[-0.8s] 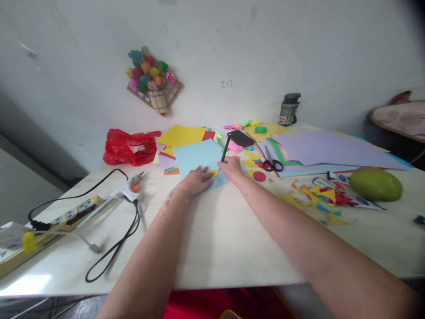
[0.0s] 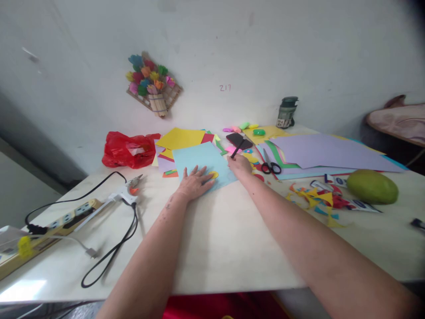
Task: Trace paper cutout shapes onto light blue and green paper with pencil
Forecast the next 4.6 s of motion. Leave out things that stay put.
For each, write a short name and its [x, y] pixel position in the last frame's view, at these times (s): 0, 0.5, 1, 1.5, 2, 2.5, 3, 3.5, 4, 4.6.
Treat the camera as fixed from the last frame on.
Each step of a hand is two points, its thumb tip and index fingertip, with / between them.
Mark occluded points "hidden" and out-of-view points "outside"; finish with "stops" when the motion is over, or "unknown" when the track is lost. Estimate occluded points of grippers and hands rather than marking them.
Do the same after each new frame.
black pencil: [236, 150] [234, 151] [235, 153] [235, 153] [230, 154] [232, 152] [237, 153] [238, 152] [228, 152] [228, 156]
right hand: [229, 157]/[230, 159] [224, 159]/[224, 163] [226, 157]/[225, 161] [226, 156]/[225, 161] [220, 160]/[220, 166] [222, 159]/[222, 164] [226, 156]/[225, 161] [226, 154]/[224, 160] [218, 161]/[218, 166] [216, 166]/[217, 167]

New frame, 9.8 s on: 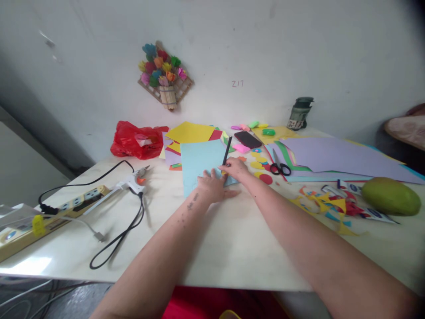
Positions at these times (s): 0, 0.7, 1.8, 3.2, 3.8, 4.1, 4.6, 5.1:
right hand: [219, 167]/[225, 169] [222, 163]/[225, 166] [222, 163]/[225, 165] [223, 163]/[225, 165] [224, 163]/[227, 165] stops

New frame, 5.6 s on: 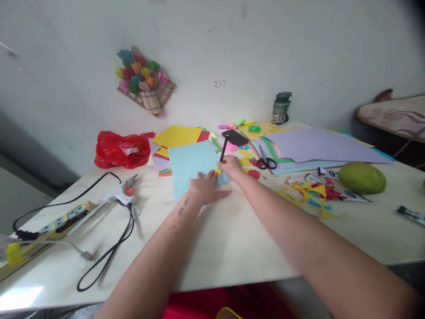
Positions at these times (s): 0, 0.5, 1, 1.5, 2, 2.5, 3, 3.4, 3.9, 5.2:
right hand: [217, 163]/[220, 164] [219, 163]/[220, 165] [221, 164]/[221, 165] [221, 165]/[221, 167] [220, 166]/[221, 168] [218, 161]/[220, 165] [218, 166]/[222, 171] [217, 168]/[223, 172] [216, 169]/[223, 172] [217, 164]/[219, 167]

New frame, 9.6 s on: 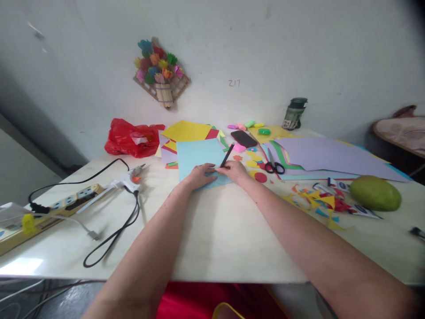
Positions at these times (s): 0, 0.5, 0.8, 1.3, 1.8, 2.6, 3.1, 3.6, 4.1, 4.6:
black pencil: [227, 156] [227, 155] [227, 157] [227, 156] [227, 154] [246, 157] [245, 161] [242, 163] [243, 168] [253, 163]
left hand: [216, 178]/[216, 166] [216, 178]/[216, 166] [216, 178]/[216, 166] [216, 178]/[216, 166] [216, 178]/[217, 166] [220, 176]/[218, 166] [219, 176]/[215, 160] [196, 159]/[196, 158] [215, 156]/[207, 157] [220, 164]/[215, 162]
right hand: [216, 169]/[219, 169] [216, 169]/[218, 169] [216, 169]/[218, 169] [216, 170]/[219, 169] [217, 169]/[222, 172] [237, 156]/[235, 156] [236, 159]/[233, 158] [235, 159]/[231, 157] [234, 160]/[232, 157] [244, 154]/[242, 151]

